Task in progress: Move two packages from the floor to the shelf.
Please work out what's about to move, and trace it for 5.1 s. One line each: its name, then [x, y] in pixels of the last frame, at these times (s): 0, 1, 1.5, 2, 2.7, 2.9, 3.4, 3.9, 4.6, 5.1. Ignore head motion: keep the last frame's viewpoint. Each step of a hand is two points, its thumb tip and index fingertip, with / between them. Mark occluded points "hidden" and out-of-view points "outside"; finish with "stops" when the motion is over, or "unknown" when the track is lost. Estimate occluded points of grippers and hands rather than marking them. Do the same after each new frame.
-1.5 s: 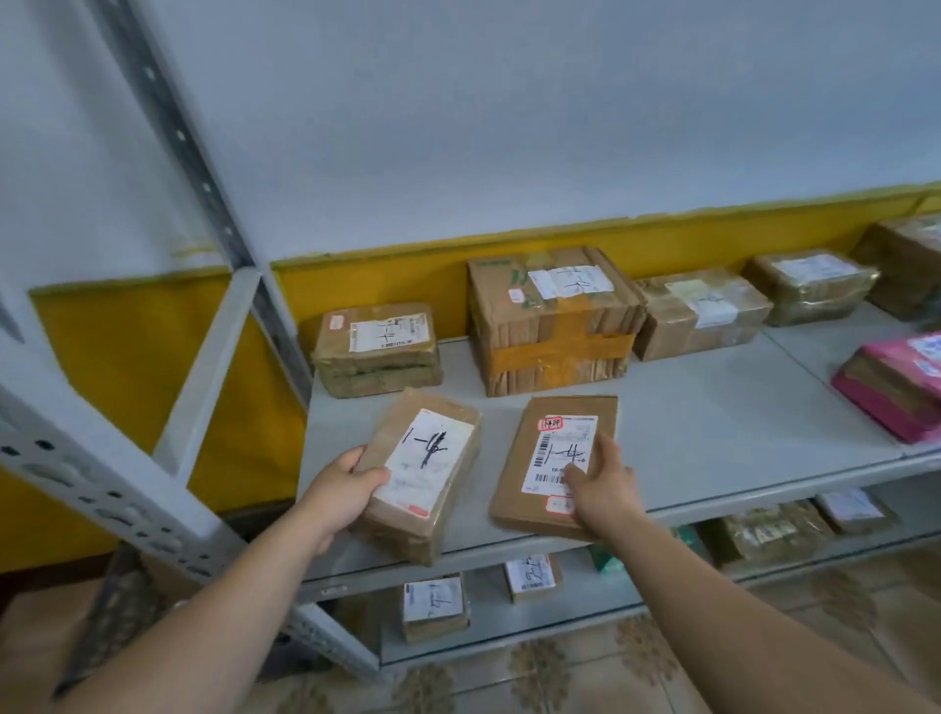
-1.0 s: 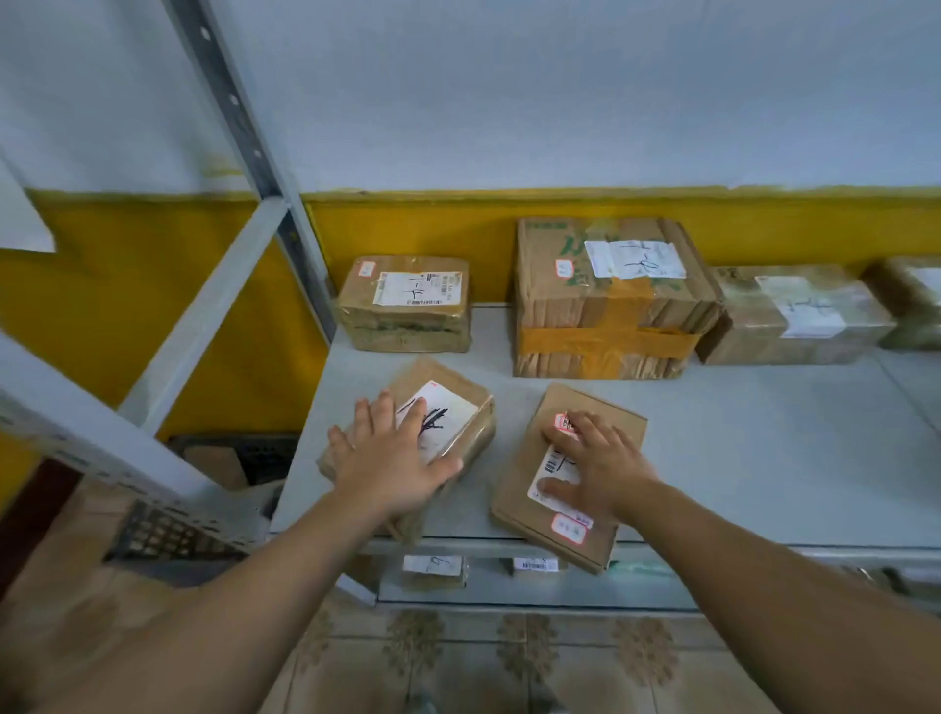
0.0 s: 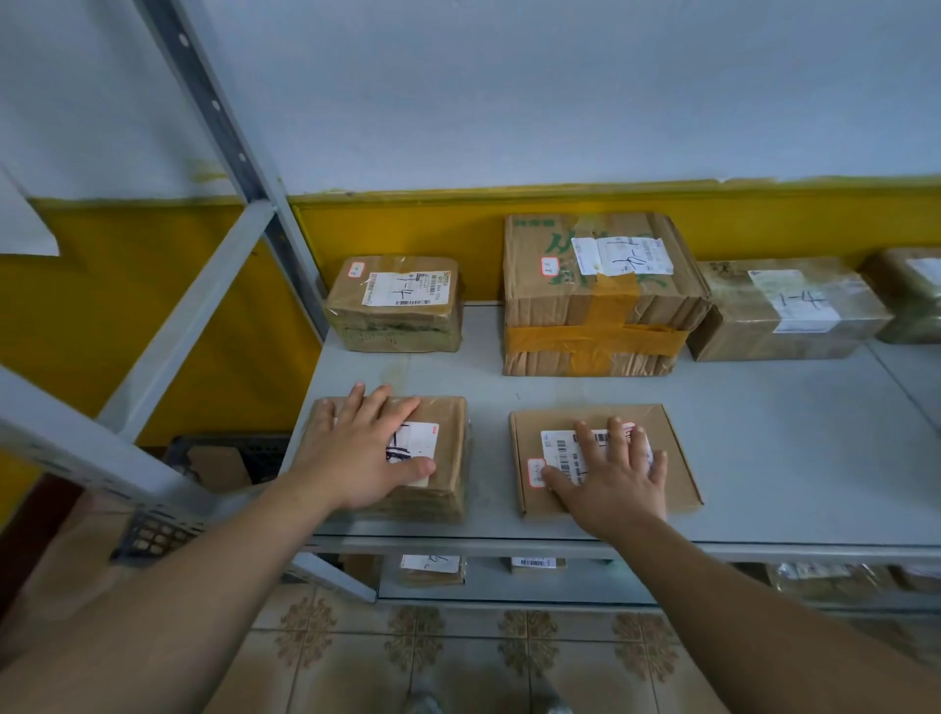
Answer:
tape-wrapped brown parcel: [390, 456] [391, 443] [396, 415] [396, 415] [396, 415] [396, 415] hidden hidden hidden hidden
flat cardboard mailer with red stickers: [603, 461] [591, 470] [591, 494] [591, 494] hidden hidden hidden hidden hidden hidden
left hand: [435, 460]/[417, 390] [428, 449]/[416, 381] [404, 498]/[380, 417] outside outside outside outside [70, 492]/[88, 481] [173, 502]/[163, 477] [173, 498]/[164, 475]
right hand: [545, 462]/[582, 417] [541, 460]/[576, 420] [518, 420]/[551, 368] [105, 649]/[192, 499] outside outside outside/[49, 392] [122, 429]/[159, 412] [213, 471]/[223, 443] [216, 463]/[231, 450]

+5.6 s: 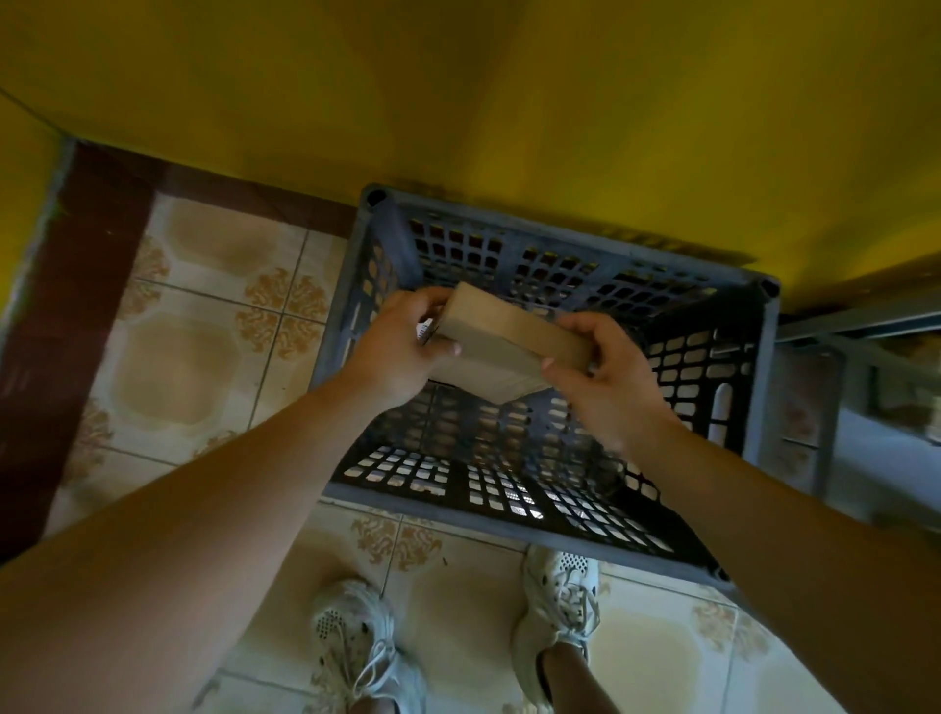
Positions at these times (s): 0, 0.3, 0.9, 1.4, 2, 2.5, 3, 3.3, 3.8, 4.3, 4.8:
flat cardboard mailer marked 1-5: [504, 346] [501, 344] [530, 349] [552, 387] [556, 393] [573, 393] [667, 348] outside hidden hidden hidden
flat cardboard mailer marked 1-4: [453, 355] [453, 355] [453, 355] [453, 355] [451, 368] [460, 397] [481, 336] hidden hidden hidden hidden
left hand: [462, 345]/[454, 302] [441, 339]/[464, 301] [487, 387]/[477, 327] [470, 371]/[455, 345] [456, 364]/[454, 315] [462, 373]/[464, 350] [413, 288]/[415, 284] unknown
right hand: [542, 350]/[547, 332] [551, 351]/[545, 349] [555, 331]/[607, 285] [572, 374]/[609, 345] [573, 384]/[608, 359] [589, 383]/[624, 359] [736, 328]/[779, 289] unknown

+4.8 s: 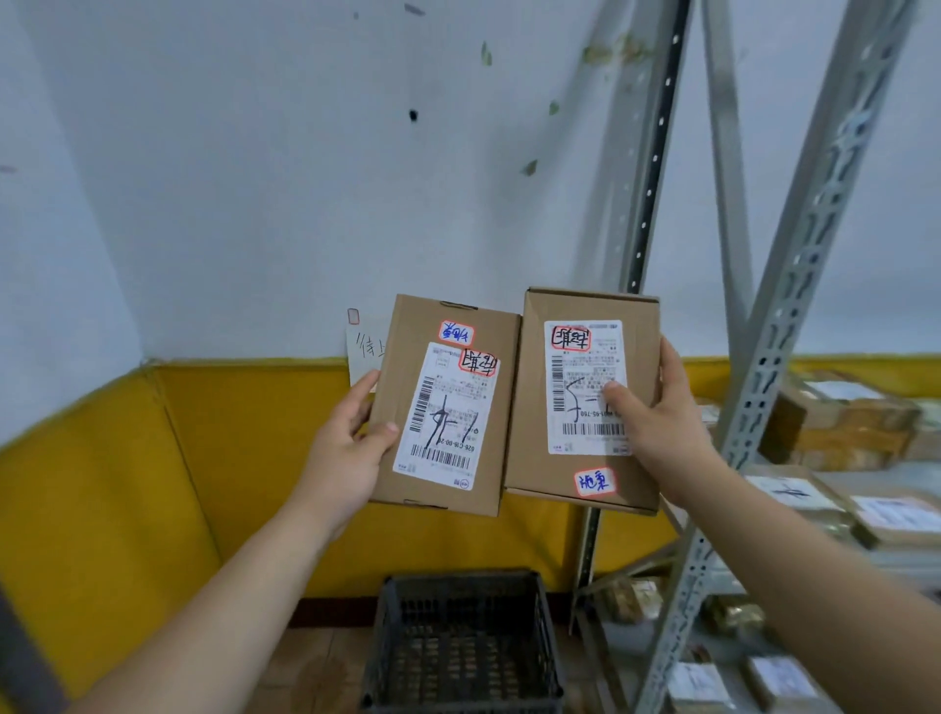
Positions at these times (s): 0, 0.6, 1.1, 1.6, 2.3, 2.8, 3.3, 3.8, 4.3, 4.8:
flat cardboard mailer marked 1-5: [585, 397] [895, 528] outside outside outside outside outside outside stops
flat cardboard mailer marked 1-4: [444, 406] [703, 505] outside outside outside outside outside outside outside outside
left hand: [391, 420]/[374, 364] [615, 491]/[601, 421] outside outside outside outside outside outside outside outside
right hand: [607, 384]/[653, 333] outside outside outside outside outside outside outside stops

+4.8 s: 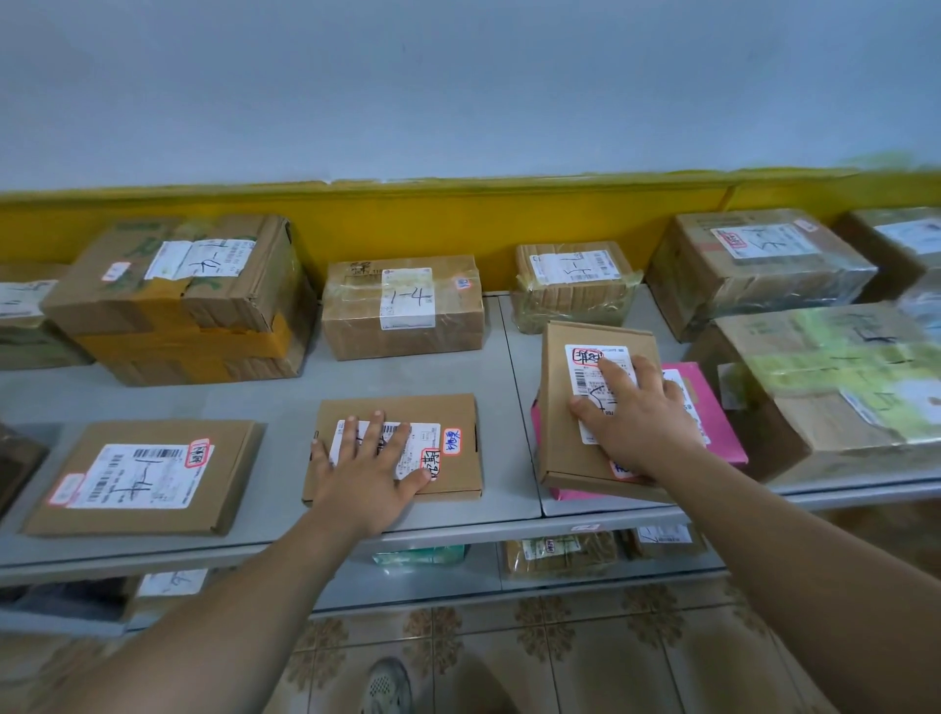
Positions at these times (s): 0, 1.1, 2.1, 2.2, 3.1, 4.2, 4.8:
flat cardboard mailer marked 1-5: [603, 409] [673, 401] outside outside [921, 414] [932, 408] [922, 407]
left hand: [426, 463]/[404, 416] [636, 429]/[597, 360] outside outside outside/[931, 339] outside/[922, 341] outside/[936, 328]
right hand: [575, 394]/[604, 353] [726, 413]/[806, 358] outside outside outside outside outside

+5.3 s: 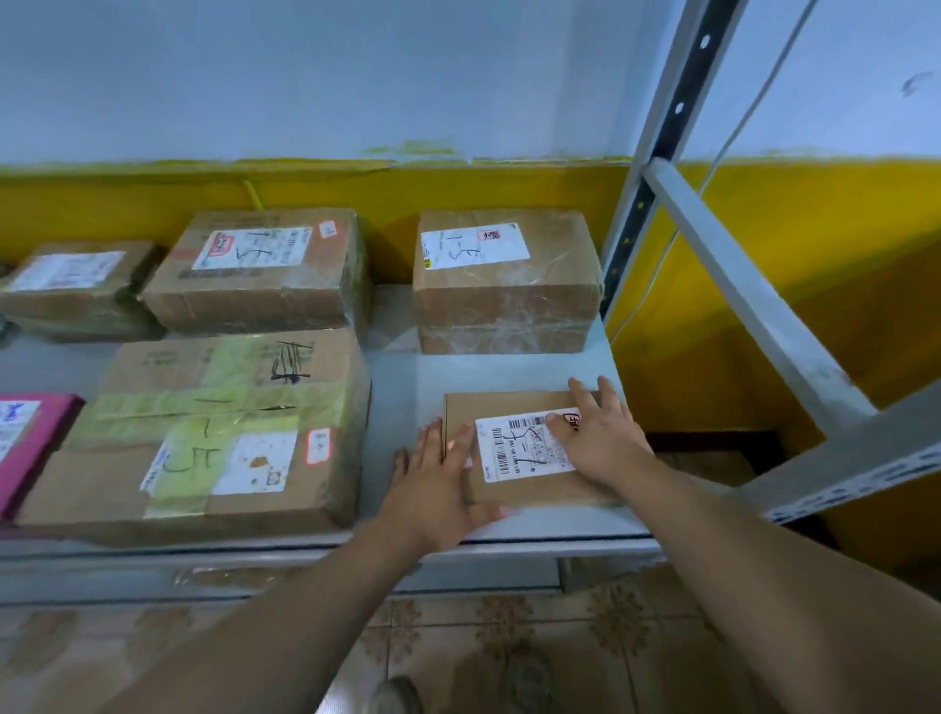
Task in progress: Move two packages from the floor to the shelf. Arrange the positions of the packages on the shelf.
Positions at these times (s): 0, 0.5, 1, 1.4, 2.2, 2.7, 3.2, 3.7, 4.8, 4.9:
flat cardboard mailer marked 1-5: [532, 448] [541, 459] [513, 459] stops
large box with yellow-green tape: [206, 434] [206, 434] [245, 434] [305, 424] [330, 423] [356, 458] stops
pink box: [22, 442] [22, 442] [22, 442] [22, 442] [22, 442] outside [11, 458] stops
left hand: [511, 506]/[469, 417] [491, 470]/[459, 393] [175, 448]/[137, 398] [212, 454]/[181, 395] [133, 432]/[117, 378] outside outside outside [21, 299]/[33, 276] [11, 296]/[36, 281]
right hand: [550, 413]/[572, 374] [542, 411]/[571, 372] [299, 384]/[342, 335] [336, 415]/[364, 360] [281, 397]/[339, 344] outside/[49, 384] [2, 447]/[81, 393] [30, 347]/[102, 306] [85, 269]/[139, 245] [69, 261]/[124, 235]

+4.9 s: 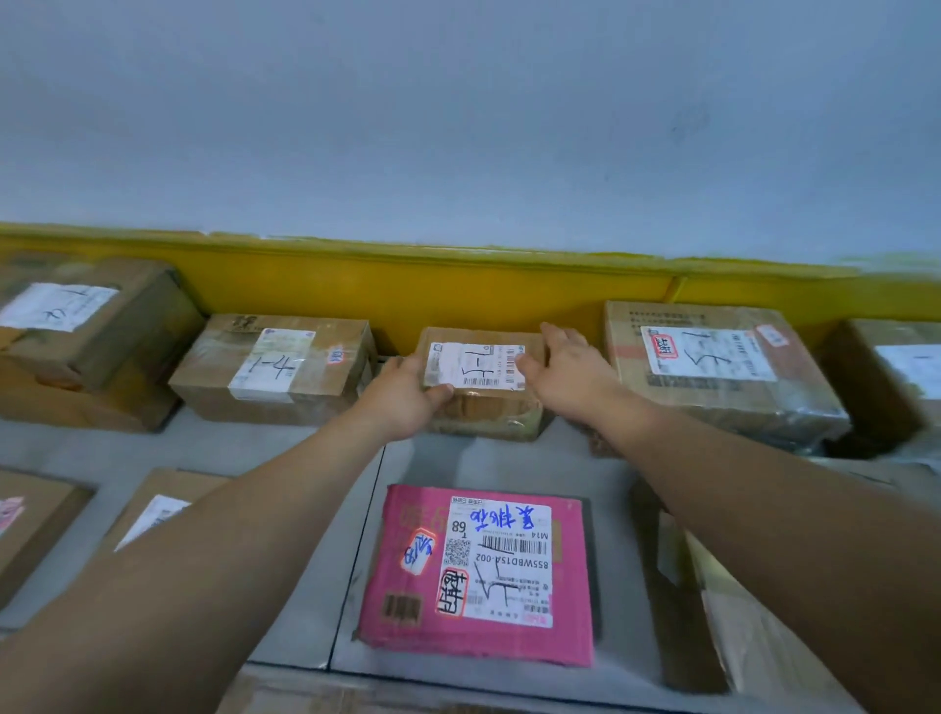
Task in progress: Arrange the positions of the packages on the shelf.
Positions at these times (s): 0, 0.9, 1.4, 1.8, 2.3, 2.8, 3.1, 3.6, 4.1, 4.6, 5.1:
large box with yellow-green tape: [765, 618] [765, 618] [765, 618] [778, 559] [774, 567] [769, 585] stops
medium box with red-stamped label: [718, 372] [710, 373] [724, 373] [740, 389] [740, 389] [723, 377] [726, 377] [759, 377] stops
brown box with clear tape marked 1-5: [892, 383] [892, 383] [892, 383] [892, 383] [892, 383] [892, 383] [892, 383] [892, 383] [936, 405] outside outside
left hand: [458, 384]/[441, 359] [654, 372]/[611, 333] [672, 402]/[603, 347] [723, 526]/[662, 450] [714, 497]/[648, 422] [659, 373]/[611, 338] [669, 377]/[619, 342] [847, 388]/[795, 326] outside/[895, 344] outside/[918, 342] [649, 591]/[581, 490]
right hand: [521, 352]/[546, 323] [737, 343]/[758, 316] [788, 352]/[790, 331] [867, 493]/[896, 450] [860, 480]/[898, 437] [763, 363]/[785, 319] [767, 362]/[786, 324] outside outside outside [669, 444]/[654, 364]

